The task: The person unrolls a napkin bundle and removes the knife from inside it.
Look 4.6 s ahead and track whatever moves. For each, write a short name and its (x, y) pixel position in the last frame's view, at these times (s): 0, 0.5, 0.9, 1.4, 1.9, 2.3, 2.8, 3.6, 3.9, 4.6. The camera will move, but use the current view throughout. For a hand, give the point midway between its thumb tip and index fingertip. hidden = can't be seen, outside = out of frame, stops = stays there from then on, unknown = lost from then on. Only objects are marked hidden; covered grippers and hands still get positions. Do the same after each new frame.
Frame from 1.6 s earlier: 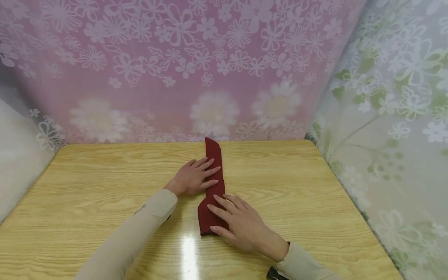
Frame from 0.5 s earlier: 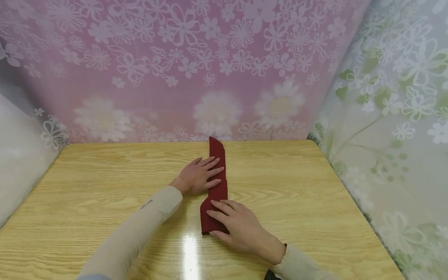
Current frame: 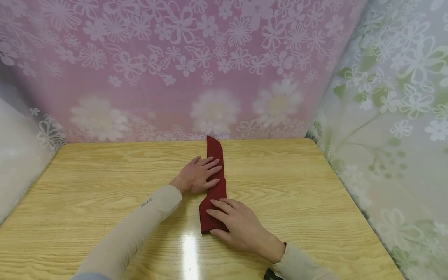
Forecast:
right hand: (214, 221) (212, 224) (212, 227) (212, 227) (212, 226) (213, 225) (218, 220) (239, 210) (246, 209) (260, 215)

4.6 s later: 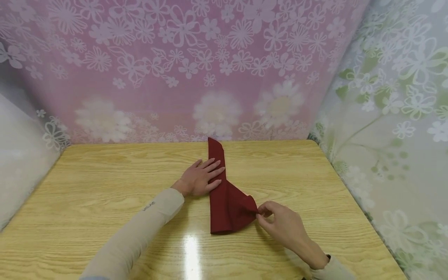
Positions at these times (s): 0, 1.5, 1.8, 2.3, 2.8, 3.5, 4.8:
right hand: (262, 215) (275, 224) (276, 227) (278, 225) (280, 211) (268, 210) (266, 214)

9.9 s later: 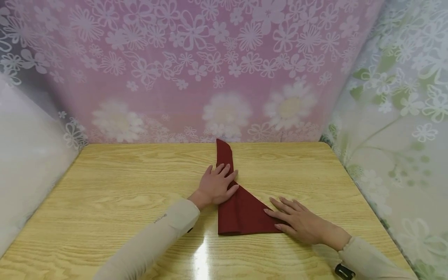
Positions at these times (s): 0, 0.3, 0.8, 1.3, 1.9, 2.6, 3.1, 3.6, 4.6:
dark red cloth napkin: (236, 201) (236, 201) (236, 201) (235, 201) (234, 202) (233, 202) (231, 202) (228, 202) (222, 201)
left hand: (242, 178) (243, 180) (242, 183) (241, 184) (239, 183) (232, 181) (230, 182) (224, 181) (218, 187)

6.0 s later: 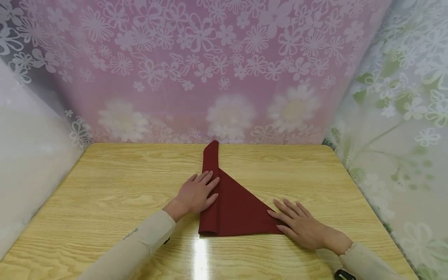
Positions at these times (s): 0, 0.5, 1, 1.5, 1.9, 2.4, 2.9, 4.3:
left hand: (223, 187) (230, 190) (228, 192) (224, 192) (225, 191) (221, 191) (222, 191) (207, 190)

